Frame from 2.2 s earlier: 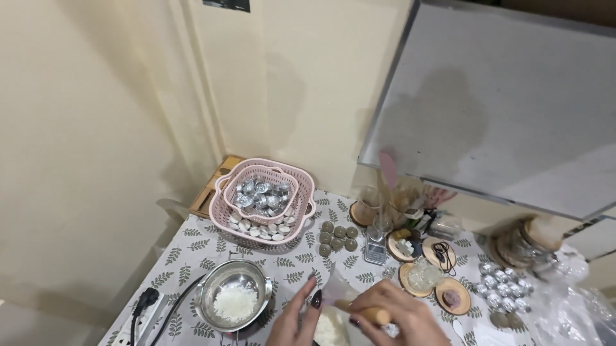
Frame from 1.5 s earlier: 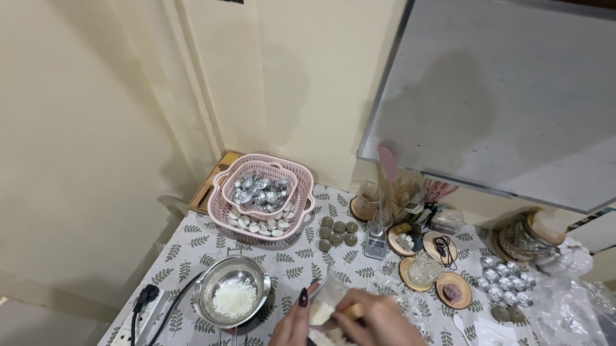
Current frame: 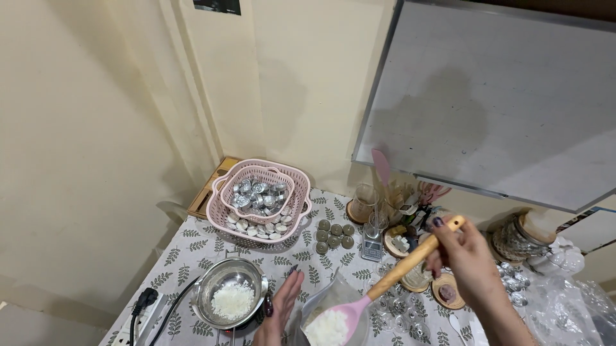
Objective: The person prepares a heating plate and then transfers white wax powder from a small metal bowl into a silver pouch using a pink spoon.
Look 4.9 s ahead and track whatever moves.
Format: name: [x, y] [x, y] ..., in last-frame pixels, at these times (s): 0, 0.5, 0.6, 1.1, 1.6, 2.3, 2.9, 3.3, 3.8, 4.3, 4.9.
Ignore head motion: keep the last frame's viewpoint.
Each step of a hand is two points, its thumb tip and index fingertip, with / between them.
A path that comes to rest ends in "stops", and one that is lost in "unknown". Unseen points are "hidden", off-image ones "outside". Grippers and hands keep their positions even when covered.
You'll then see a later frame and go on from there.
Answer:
pink spoon with wooden handle: [383, 285] [395, 270] [393, 265] [314, 222] [256, 234] [374, 292] [334, 326] [327, 319] [334, 317] [364, 300] [390, 281]
silver pouch of wax powder: [335, 312] [323, 294] [323, 294] [323, 294] [323, 294] [326, 308] [323, 311] [321, 320] [331, 327] [330, 320] [327, 310]
left hand: [271, 293]/[291, 271] [275, 287]/[303, 263] [278, 286]/[303, 262] [194, 292]/[209, 268] [179, 299]/[196, 277] [303, 301]/[311, 277] [300, 312]/[307, 293] [303, 313]/[305, 292] [303, 306]/[310, 290] [290, 297]/[300, 275] [257, 290]/[301, 267]
right hand: [438, 224]/[435, 228] [454, 214]/[450, 221] [453, 208]/[450, 214] [361, 170]/[360, 176] [282, 209]/[284, 199] [420, 263]/[413, 256] [331, 323]/[332, 317] [333, 297]/[336, 296] [348, 283]/[349, 285] [402, 242]/[398, 249] [449, 222]/[442, 233]

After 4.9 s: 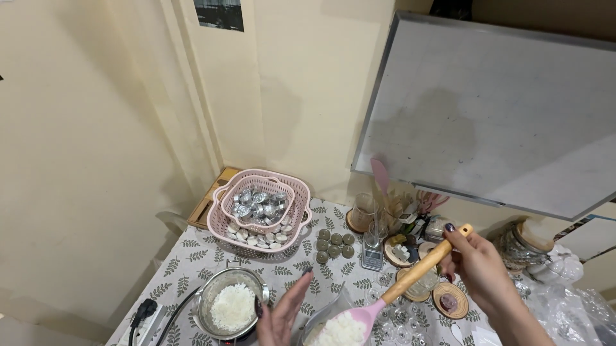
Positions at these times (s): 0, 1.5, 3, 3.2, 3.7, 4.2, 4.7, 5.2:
pink spoon with wooden handle: [395, 290] [289, 241] [330, 314] [327, 284] [320, 271] [318, 274] [320, 264] [317, 262]
silver pouch of wax powder: [332, 319] [332, 319] [319, 327] [314, 305] [310, 299] [311, 298] [310, 291] [308, 282]
left hand: [263, 300]/[305, 276] [188, 301]/[204, 278] [300, 304]/[305, 306] [294, 279]/[298, 290] [293, 261]/[293, 270] [292, 260]/[293, 267] [294, 258]/[300, 249] [294, 254]/[302, 238]
right hand: [453, 231]/[446, 242] [327, 207]/[324, 209] [336, 286]/[341, 282] [335, 264]/[341, 265] [317, 263]/[329, 264] [318, 270]/[325, 262] [319, 255]/[327, 251] [317, 243]/[332, 246]

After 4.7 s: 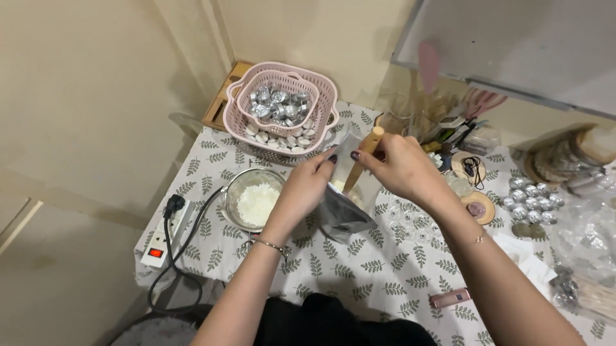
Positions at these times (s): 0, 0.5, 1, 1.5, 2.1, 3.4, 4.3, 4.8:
pink spoon with wooden handle: [356, 169] [352, 167] [356, 170] [352, 176] [379, 170] [426, 151] [297, 133] [392, 113]
left hand: [328, 162]/[332, 154] [328, 158]/[334, 143] [330, 160]/[330, 155] [333, 159]/[335, 157] [334, 163]/[336, 165] [294, 152]/[324, 141] [209, 192]/[226, 176] [223, 176]/[246, 158]
right hand: [357, 159]/[363, 156] [353, 146]/[369, 151] [355, 142]/[371, 148] [355, 155]/[361, 165] [410, 126]/[411, 130] [497, 108]/[491, 118] [315, 92]/[322, 91] [471, 54]/[467, 62]

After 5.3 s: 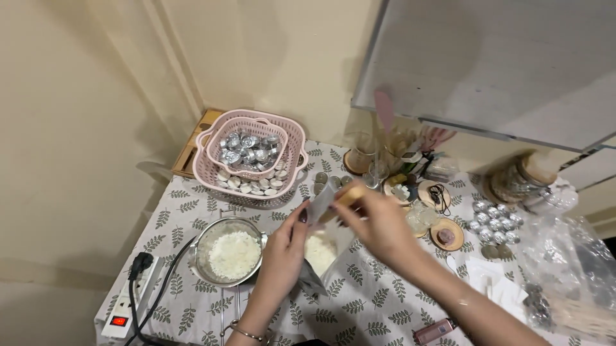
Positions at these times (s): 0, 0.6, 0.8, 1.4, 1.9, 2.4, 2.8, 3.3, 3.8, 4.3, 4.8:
pink spoon with wooden handle: [335, 208] [330, 230] [330, 231] [337, 233] [361, 215] [375, 207] [391, 201] [394, 204] [366, 175] [270, 200] [274, 223]
silver pouch of wax powder: [320, 250] [327, 251] [327, 253] [331, 257] [330, 259] [327, 255] [320, 267] stops
left hand: [305, 225]/[308, 208] [302, 218]/[317, 207] [301, 217]/[315, 206] [302, 219]/[316, 207] [300, 223]/[316, 209] [276, 225]/[299, 201] [268, 224]/[293, 200] [266, 226]/[293, 205] [229, 230]/[257, 201] [189, 249]/[202, 228] [170, 249]/[183, 223]
right hand: [337, 207]/[340, 201] [333, 215]/[338, 218] [331, 209]/[340, 217] [341, 205]/[348, 210] [396, 160]/[401, 159] [424, 154]/[427, 150] [454, 149]/[453, 152] [455, 153]/[453, 157] [429, 116]/[427, 126] [298, 159]/[303, 161] [296, 205]/[297, 200]

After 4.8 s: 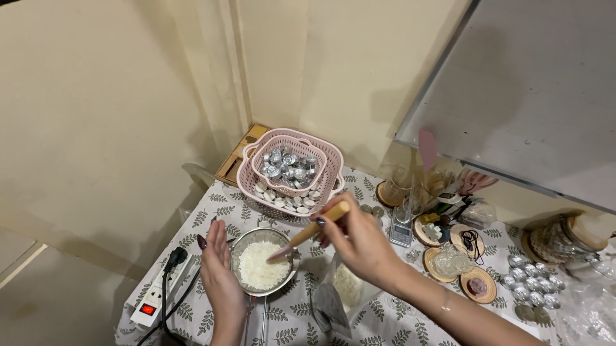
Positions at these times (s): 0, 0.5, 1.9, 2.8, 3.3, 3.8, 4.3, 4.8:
pink spoon with wooden handle: [304, 234] [293, 231] [354, 252] [350, 268] [346, 268] [354, 252] [358, 246] [382, 246]
silver pouch of wax powder: [344, 293] [344, 293] [341, 281] [342, 288] [342, 289] [354, 272] [352, 275] [355, 269]
left hand: [203, 245]/[214, 221] [207, 243]/[226, 221] [321, 251]/[329, 238] [320, 248]/[330, 241] [324, 259]/[332, 251] [338, 231]/[346, 221] [338, 232]/[346, 222] [343, 236]/[346, 221]
right hand: [328, 219]/[329, 214] [321, 216]/[320, 210] [367, 253]/[366, 245] [361, 247]/[364, 254] [354, 247]/[359, 247] [359, 246]/[363, 243] [370, 226]/[372, 234] [415, 215]/[409, 225]

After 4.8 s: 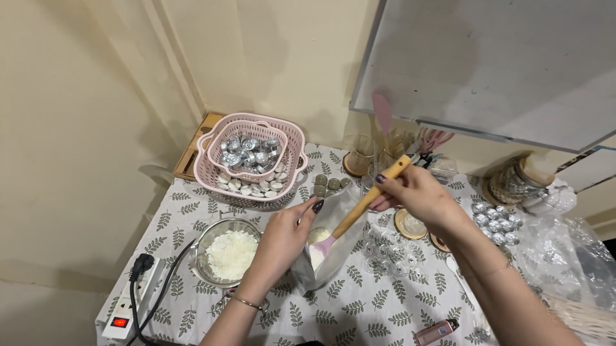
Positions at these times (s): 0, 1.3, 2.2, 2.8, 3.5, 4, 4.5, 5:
pink spoon with wooden handle: [352, 215] [384, 190] [261, 194] [346, 163] [321, 224] [320, 234] [335, 227] [357, 211]
silver pouch of wax powder: [325, 242] [322, 250] [322, 250] [322, 250] [316, 257] [319, 249] [321, 249] [321, 254]
left hand: [312, 212]/[314, 197] [246, 211]/[267, 196] [162, 246]/[186, 225] [195, 231]/[217, 211] [300, 220]/[310, 230] [289, 216]/[303, 224] [293, 215]/[298, 229] [305, 220]/[307, 217]
right hand: [380, 180]/[376, 191] [443, 146]/[436, 154] [291, 146]/[293, 145] [413, 114]/[412, 115] [323, 228]/[325, 210] [324, 221]/[326, 222] [361, 191]/[358, 192] [407, 162]/[400, 169]

